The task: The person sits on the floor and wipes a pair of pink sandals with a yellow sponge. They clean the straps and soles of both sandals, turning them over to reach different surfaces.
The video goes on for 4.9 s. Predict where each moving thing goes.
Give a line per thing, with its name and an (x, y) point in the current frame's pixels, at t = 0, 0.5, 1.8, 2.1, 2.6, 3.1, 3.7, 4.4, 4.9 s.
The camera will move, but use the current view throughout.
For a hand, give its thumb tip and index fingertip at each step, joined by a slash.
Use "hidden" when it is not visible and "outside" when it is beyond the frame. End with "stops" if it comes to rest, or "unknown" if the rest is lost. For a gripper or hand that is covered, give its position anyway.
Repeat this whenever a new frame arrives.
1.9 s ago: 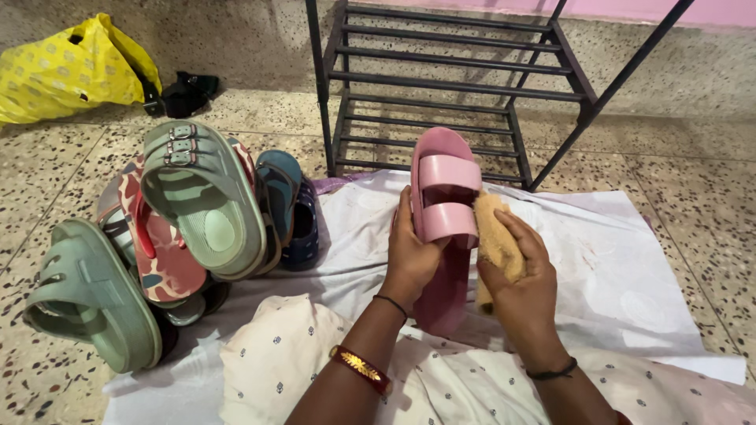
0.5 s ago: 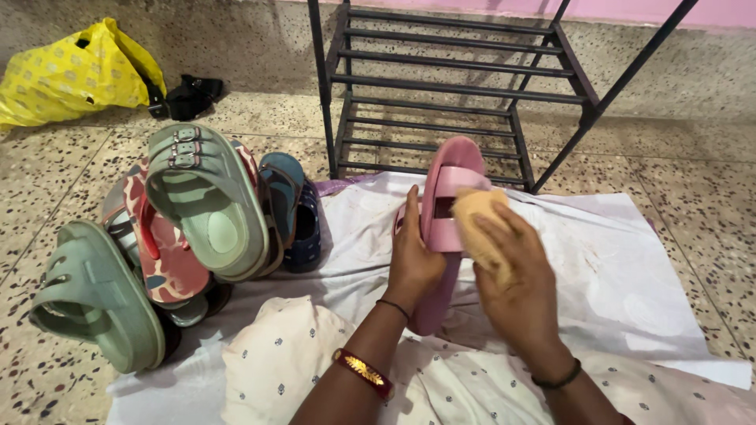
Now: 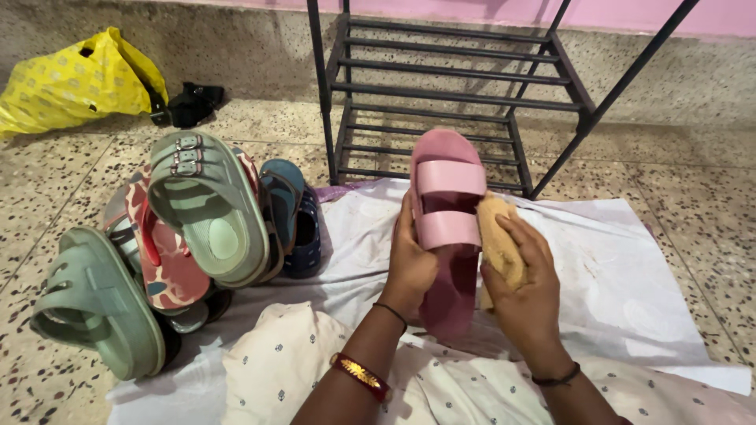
pink two-strap sandal: (448, 233) (463, 243) (463, 257) (458, 249) (463, 251) (465, 252) (452, 241) (448, 245) (447, 231)
yellow sponge cloth: (500, 242) (520, 238) (490, 203) (471, 205) (504, 211) (514, 223) (467, 188) (455, 205) (467, 176)
left hand: (458, 244)/(415, 187) (460, 254)/(451, 209) (479, 252)/(417, 199) (468, 249)/(412, 203) (477, 250)/(430, 184) (481, 256)/(432, 187) (479, 249)/(417, 187) (408, 193)/(455, 186) (471, 239)/(406, 175)
right hand: (484, 267)/(502, 221) (498, 239)/(522, 204) (488, 224)/(484, 193) (475, 238)/(462, 202) (499, 220)/(497, 186) (507, 225)/(509, 191) (482, 237)/(449, 205) (472, 255)/(428, 227) (487, 231)/(441, 204)

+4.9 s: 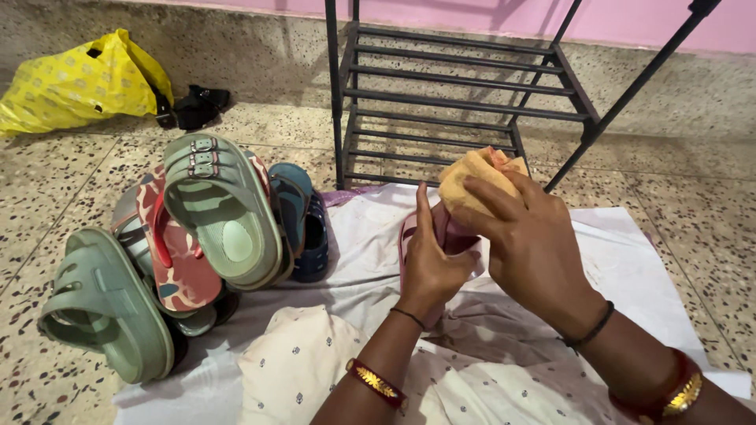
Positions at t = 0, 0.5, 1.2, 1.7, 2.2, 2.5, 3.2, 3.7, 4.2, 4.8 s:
pink two-strap sandal: (457, 238) (463, 242) (470, 246) (451, 234) (445, 234) (445, 244) (437, 243) (440, 248) (456, 266) (453, 260)
yellow sponge cloth: (480, 184) (458, 203) (515, 217) (505, 232) (501, 236) (491, 230) (462, 224) (465, 230) (484, 220) (456, 215)
left hand: (481, 247)/(417, 182) (473, 244)/(440, 189) (462, 240)/(407, 195) (434, 226)/(392, 190) (424, 221)/(392, 187) (435, 229)/(400, 191) (432, 224)/(394, 188) (441, 229)/(399, 188) (470, 261)/(428, 200) (455, 246)/(415, 195)
right hand: (498, 240)/(454, 211) (479, 256)/(436, 224) (513, 226)/(512, 192) (503, 239)/(500, 204) (498, 245)/(494, 211) (493, 243)/(486, 209) (475, 261)/(460, 233) (472, 267)/(460, 240) (487, 249)/(478, 218) (473, 255)/(452, 231)

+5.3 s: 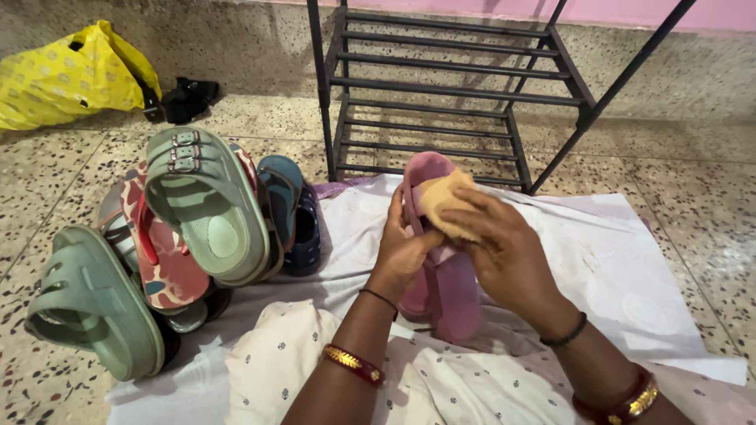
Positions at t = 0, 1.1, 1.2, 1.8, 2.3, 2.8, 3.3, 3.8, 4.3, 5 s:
pink two-strap sandal: (444, 247) (447, 235) (449, 235) (440, 240) (437, 234) (439, 236) stops
yellow sponge cloth: (449, 204) (489, 218) (494, 220) (474, 223) (473, 218) (475, 218) (470, 218) (478, 215) (479, 217) (470, 214)
left hand: (445, 234)/(410, 179) (436, 222)/(401, 183) (437, 222)/(403, 181) (444, 226)/(399, 185) (442, 222)/(398, 178) (447, 227)/(402, 181) (449, 226)/(404, 179) (447, 223)/(400, 178) (447, 228)/(403, 183) (444, 224)/(394, 180)
right hand: (470, 245)/(447, 216) (486, 239)/(481, 210) (493, 240)/(487, 208) (477, 257)/(467, 228) (475, 251)/(467, 223) (477, 250)/(470, 223) (474, 252)/(467, 224) (479, 248)/(474, 218) (480, 246)/(473, 216) (478, 249)/(467, 221)

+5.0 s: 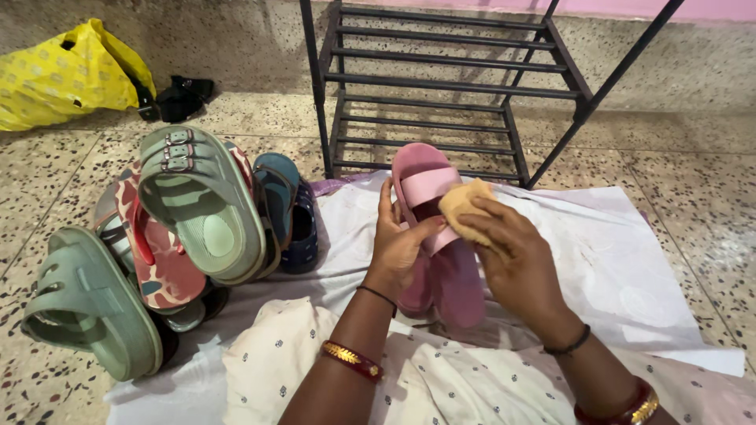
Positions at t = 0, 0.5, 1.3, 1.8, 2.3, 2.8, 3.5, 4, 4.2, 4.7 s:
pink two-strap sandal: (441, 235) (440, 234) (441, 235) (440, 238) (451, 243) (458, 250) (451, 254) (438, 251) (433, 242) (441, 238)
yellow sponge cloth: (468, 211) (466, 207) (469, 212) (461, 216) (493, 229) (489, 283) (479, 208) (465, 211) (460, 213) (478, 216)
left hand: (443, 222)/(392, 178) (439, 221)/(392, 179) (438, 221)/(390, 178) (440, 223)/(398, 180) (444, 221)/(408, 182) (489, 254)/(430, 186) (458, 267)/(438, 194) (470, 251)/(417, 191) (457, 234)/(398, 185) (461, 236)/(403, 176)
right hand: (477, 246)/(465, 218) (473, 244)/(462, 216) (471, 247)/(465, 218) (469, 253)/(459, 226) (473, 255)/(489, 215) (492, 252)/(480, 241) (482, 228)/(479, 194) (476, 238)/(457, 210) (471, 247)/(451, 217) (481, 250)/(469, 219)

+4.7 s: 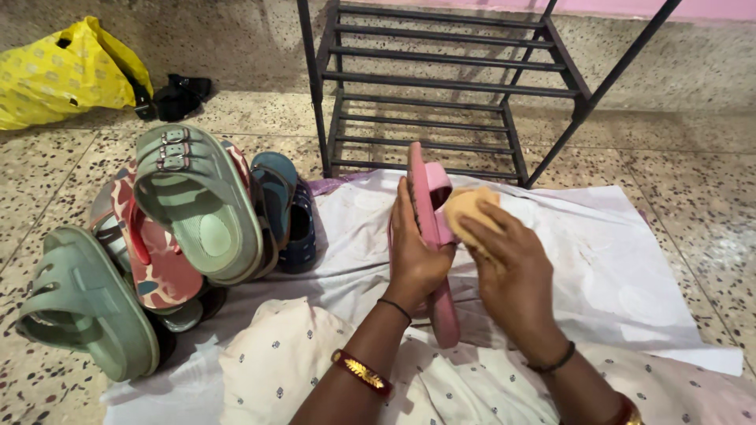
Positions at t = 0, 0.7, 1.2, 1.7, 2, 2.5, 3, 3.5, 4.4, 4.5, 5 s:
pink two-strap sandal: (435, 238) (446, 241) (426, 221) (421, 228) (437, 240) (438, 247) (418, 222) (424, 220) (428, 218) (431, 227) (436, 241)
yellow sponge cloth: (472, 216) (498, 220) (491, 233) (484, 253) (487, 234) (494, 209) (479, 222) (487, 219) (483, 209) (489, 213) (498, 233)
left hand: (456, 236)/(396, 176) (447, 255)/(453, 184) (432, 252)/(468, 197) (446, 240)/(475, 195) (441, 256)/(455, 187) (453, 248)/(424, 178) (427, 250)/(462, 193) (435, 247)/(473, 193) (439, 238)/(449, 172) (439, 244)/(437, 172) (442, 245)/(418, 172)
right hand: (475, 250)/(463, 219) (494, 247)/(488, 217) (484, 257)/(479, 230) (479, 268)/(469, 236) (480, 255)/(476, 226) (490, 234)/(485, 204) (472, 251)/(463, 223) (483, 245)/(474, 219) (480, 234)/(472, 208) (483, 234)/(477, 208) (490, 241)/(492, 210)

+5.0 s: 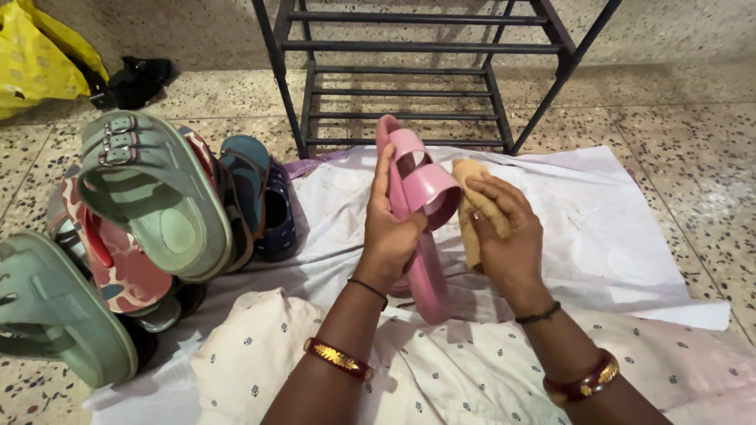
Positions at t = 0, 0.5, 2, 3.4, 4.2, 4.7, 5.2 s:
pink two-strap sandal: (417, 216) (414, 219) (498, 254) stops
pink two-strap sandal: hidden hidden (396, 232) (426, 240) (414, 220) (407, 216) (402, 214)
yellow sponge cloth: (478, 204) (463, 248) (513, 224) (463, 241) (445, 236) (435, 246) (435, 247)
left hand: (422, 220)/(392, 144) (416, 215)/(374, 145) (383, 193)/(390, 193) (446, 207)/(449, 176) (406, 183)/(405, 157) (385, 182)/(391, 161) (376, 178)/(385, 158)
right hand: (471, 213)/(471, 180) (452, 228)/(451, 207) (510, 217)/(524, 199) (453, 265)/(451, 218) (453, 280)/(442, 226) (441, 288)/(427, 233) (438, 288)/(428, 233)

